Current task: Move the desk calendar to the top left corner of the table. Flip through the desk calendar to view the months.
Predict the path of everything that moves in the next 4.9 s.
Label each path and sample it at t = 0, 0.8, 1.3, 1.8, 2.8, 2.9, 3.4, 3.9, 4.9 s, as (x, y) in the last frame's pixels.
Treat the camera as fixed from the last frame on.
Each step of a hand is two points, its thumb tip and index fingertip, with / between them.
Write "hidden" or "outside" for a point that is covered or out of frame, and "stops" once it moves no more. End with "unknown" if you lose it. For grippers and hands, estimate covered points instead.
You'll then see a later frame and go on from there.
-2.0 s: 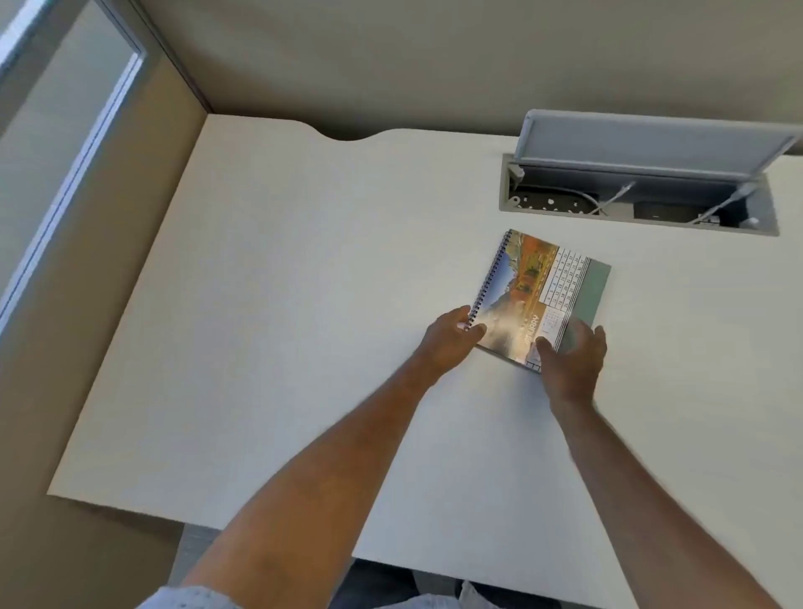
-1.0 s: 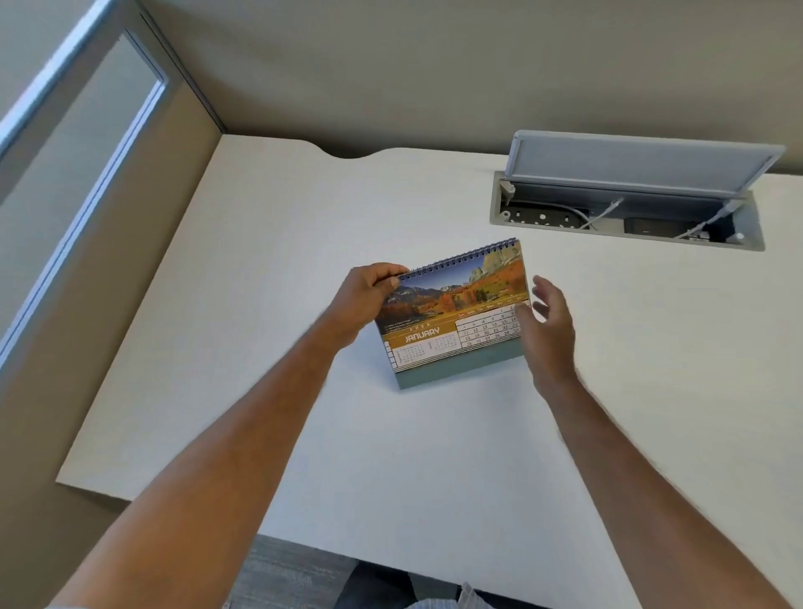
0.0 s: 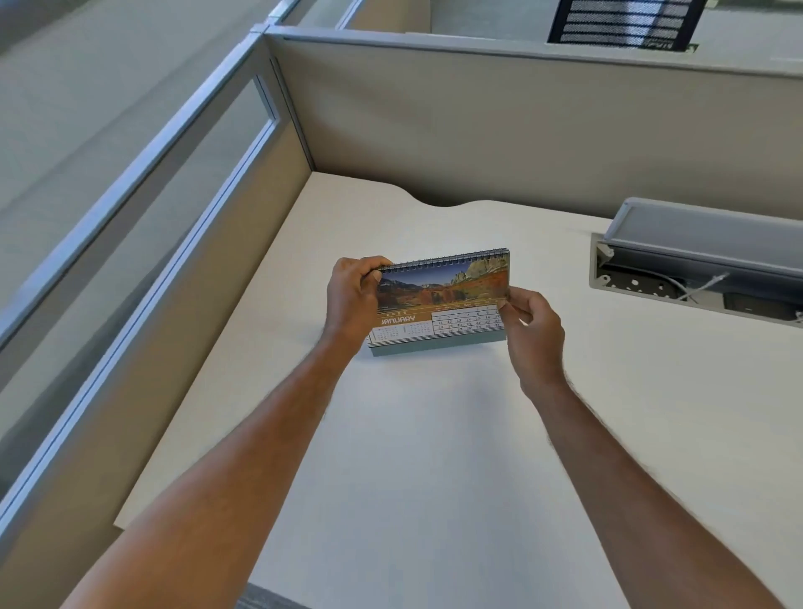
spiral-bound desk calendar: (440, 303) (408, 259) (401, 248) (400, 248) (396, 249) (396, 248) (397, 247) (401, 247) (403, 253)
left hand: (370, 271)/(389, 262) (343, 228)/(335, 219) (332, 225)/(324, 208) (326, 219)/(335, 216) (321, 230)/(336, 221) (321, 230)/(338, 220) (327, 209)/(323, 206) (327, 212)/(335, 223) (327, 213)/(335, 218)
right hand: (505, 302)/(505, 291) (472, 255)/(468, 254) (463, 249)/(462, 240) (453, 269)/(460, 245) (477, 186)/(483, 172) (476, 165)/(480, 152) (464, 210)/(461, 185) (458, 270)/(457, 250) (462, 259)/(465, 267)

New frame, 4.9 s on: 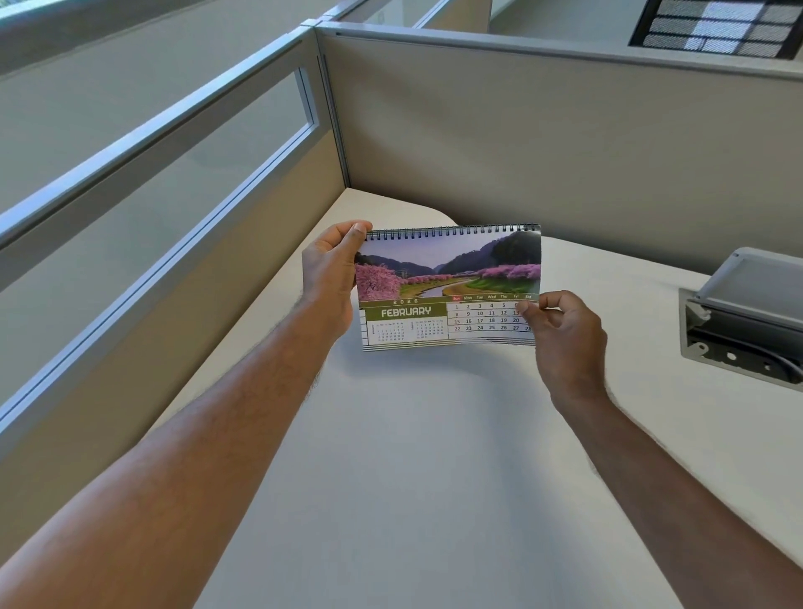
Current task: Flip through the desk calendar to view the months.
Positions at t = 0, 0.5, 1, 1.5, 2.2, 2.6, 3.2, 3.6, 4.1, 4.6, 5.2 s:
left hand: (358, 223)/(366, 230) (348, 243)/(371, 234) (358, 226)/(366, 237) (358, 224)/(365, 239) (360, 224)/(370, 232) (361, 222)/(369, 230) (352, 233)/(370, 235) (359, 224)/(357, 228) stops
right hand: (526, 300)/(528, 311) (580, 204)/(556, 206) (529, 231)/(522, 212) (525, 299)/(528, 274) (518, 297)/(531, 295) (541, 290)/(533, 297) (538, 212)/(522, 193) (550, 271)/(551, 239) (519, 306)/(522, 276) (513, 299)/(525, 280) (525, 298)/(534, 300)

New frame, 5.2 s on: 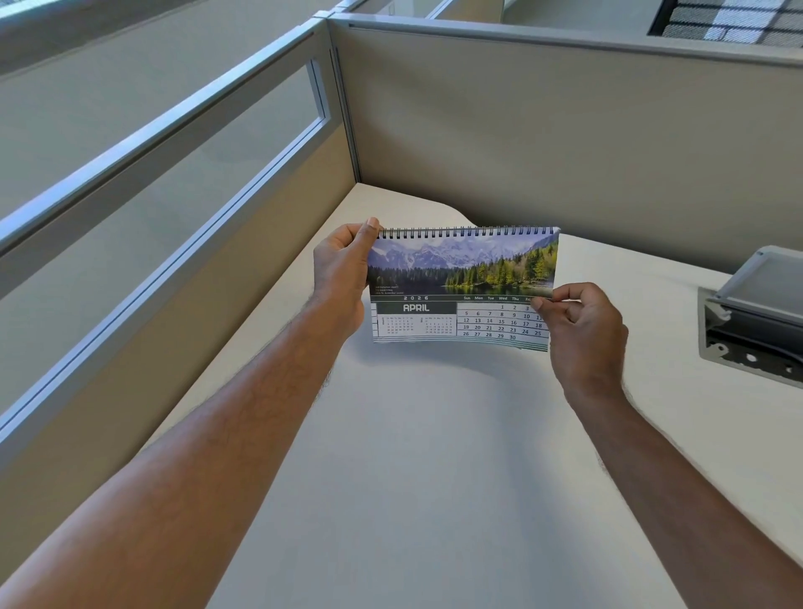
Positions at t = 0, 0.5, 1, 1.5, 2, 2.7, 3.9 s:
left hand: (370, 221)/(379, 236) (359, 222)/(381, 237) (370, 221)/(379, 238) (371, 223)/(374, 231) (368, 217)/(377, 232) (354, 217)/(384, 232) (369, 219)/(377, 241)
right hand: (540, 296)/(550, 299) (580, 246)/(587, 253) (568, 182)/(539, 184) (541, 310)/(541, 281) (527, 303)/(538, 296) (577, 225)/(546, 244) (556, 238)/(541, 213)

